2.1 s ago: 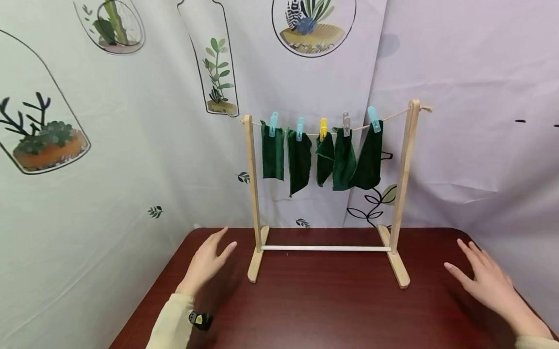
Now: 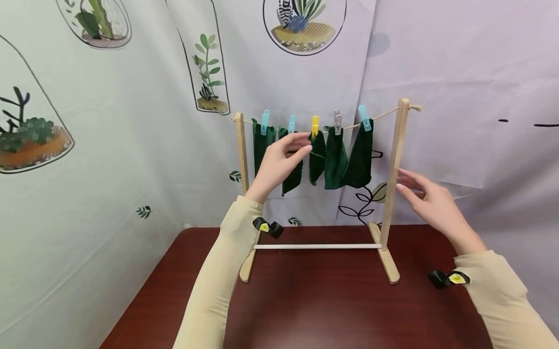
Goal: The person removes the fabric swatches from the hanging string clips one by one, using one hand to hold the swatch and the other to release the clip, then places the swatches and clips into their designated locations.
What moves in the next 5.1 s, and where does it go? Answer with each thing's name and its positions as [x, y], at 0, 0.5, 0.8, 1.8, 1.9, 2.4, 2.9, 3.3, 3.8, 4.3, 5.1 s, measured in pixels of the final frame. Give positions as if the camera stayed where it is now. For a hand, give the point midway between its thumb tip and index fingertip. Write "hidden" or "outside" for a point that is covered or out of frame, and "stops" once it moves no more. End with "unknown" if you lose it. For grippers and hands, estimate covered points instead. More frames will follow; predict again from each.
light blue clothespin: [364, 117] [364, 117] [364, 117] [367, 119] [367, 119] [367, 120] [367, 119] [366, 117] [362, 107] [337, 103] [221, 104]
dark green fabric swatch: [360, 156] [360, 156] [360, 156] [360, 156] [360, 156] [360, 157] [361, 156] [363, 154] [366, 153] [376, 155] [436, 151]
left hand: [307, 139] [351, 127] [362, 111] [366, 105] [366, 105] [367, 107] [367, 105] [365, 102] [360, 90] [334, 88] [213, 89]
right hand: [398, 178] [388, 166] [377, 160] [367, 156] [366, 154] [367, 141] [367, 137] [368, 135] [371, 135] [383, 136] [447, 128]

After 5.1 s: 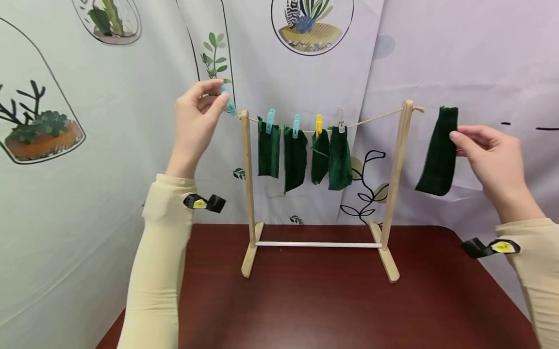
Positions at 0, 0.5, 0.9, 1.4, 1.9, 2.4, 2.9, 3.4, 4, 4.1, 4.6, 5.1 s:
light blue clothespin: [228, 102] [201, 138] [197, 170] [206, 203] [208, 228] [216, 239] [221, 247] [227, 251] [229, 255] stops
dark green fabric swatch: [440, 153] [458, 170] [455, 195] [449, 224] [445, 249] [435, 258] [426, 266] [414, 266] [408, 266] stops
left hand: [221, 86] [193, 124] [190, 161] [199, 197] [203, 223] [211, 234] [216, 244] [222, 248] [224, 252] stops
right hand: [451, 131] [469, 149] [463, 176] [452, 207] [445, 233] [432, 242] [426, 248] [413, 246] [404, 248] stops

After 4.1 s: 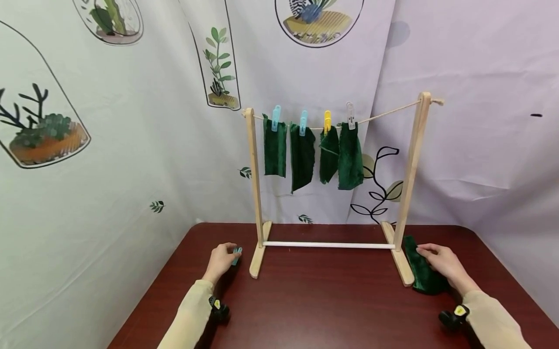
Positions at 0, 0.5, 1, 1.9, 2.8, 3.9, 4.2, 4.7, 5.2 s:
dark green fabric swatch: [424, 269] [424, 270] [423, 271] [423, 271] [423, 271] [430, 269] [427, 265] [415, 252] [414, 232]
left hand: [232, 252] [234, 253] [235, 255] [235, 255] [232, 253] [230, 240] [231, 232] [230, 221] [229, 215]
right hand: [420, 250] [420, 253] [419, 254] [419, 254] [424, 255] [433, 245] [430, 240] [424, 228] [423, 215]

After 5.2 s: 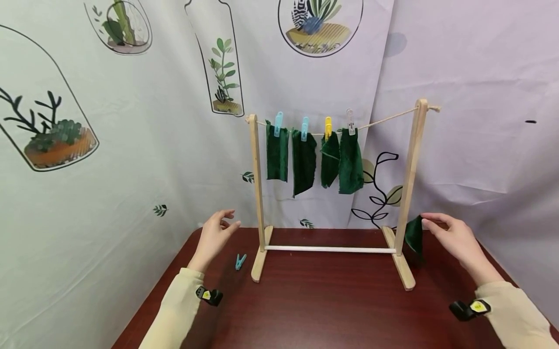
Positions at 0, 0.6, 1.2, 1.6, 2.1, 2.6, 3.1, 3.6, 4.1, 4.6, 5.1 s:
dark green fabric swatch: [414, 236] [413, 237] [413, 253] [413, 258] [424, 269] [415, 245] [423, 251] [430, 254] [430, 256] [422, 255] [420, 257]
left hand: [232, 218] [231, 218] [236, 223] [238, 225] [238, 227] [242, 227] [239, 229] [241, 229] [241, 230] [238, 231] [237, 233]
right hand: [422, 219] [422, 219] [423, 251] [426, 271] [432, 265] [433, 230] [430, 232] [433, 235] [430, 233] [420, 231] [416, 236]

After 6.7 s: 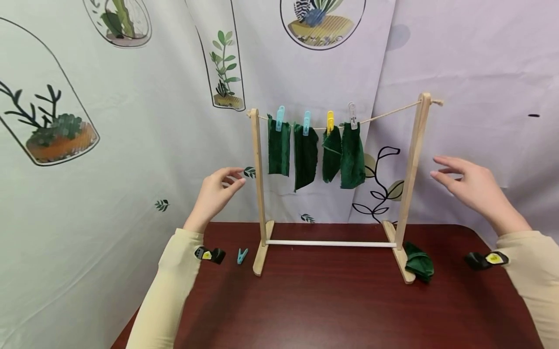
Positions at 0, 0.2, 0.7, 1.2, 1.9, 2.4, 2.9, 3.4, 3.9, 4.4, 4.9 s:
dark green fabric swatch: [352, 156] [352, 156] [352, 156] [352, 156] [352, 156] [353, 160] [358, 164] [357, 166] [357, 163] [361, 160] [368, 184]
left hand: [239, 176] [243, 166] [273, 143] [327, 106] [353, 99] [354, 106] [353, 111] [355, 110] [357, 110] [352, 104] [343, 116]
right hand: [434, 166] [432, 159] [417, 159] [393, 152] [374, 158] [361, 154] [364, 156] [364, 161] [366, 158] [368, 158] [377, 182]

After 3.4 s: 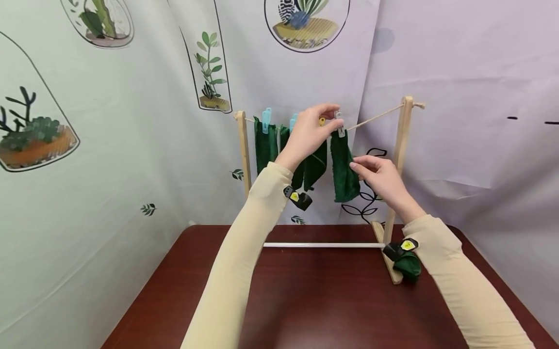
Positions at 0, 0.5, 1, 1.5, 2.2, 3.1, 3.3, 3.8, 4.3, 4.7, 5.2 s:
clear plastic clothespin: [340, 124] [341, 122] [337, 117] [327, 124] [249, 186] [206, 226] [208, 230] [213, 245] [213, 252] stops
dark green fabric swatch: [344, 167] [344, 164] [347, 162] [353, 185] [410, 230] [440, 220] [436, 222] [431, 246] [425, 251] [423, 251] [421, 249]
left hand: [340, 112] [341, 112] [337, 107] [327, 119] [249, 183] [203, 219] [203, 223] [208, 239] [209, 247] [209, 251] [210, 252]
right hand: [350, 162] [352, 160] [353, 160] [363, 183] [409, 214] [446, 202] [442, 207] [436, 232] [427, 248] [428, 253] [425, 253]

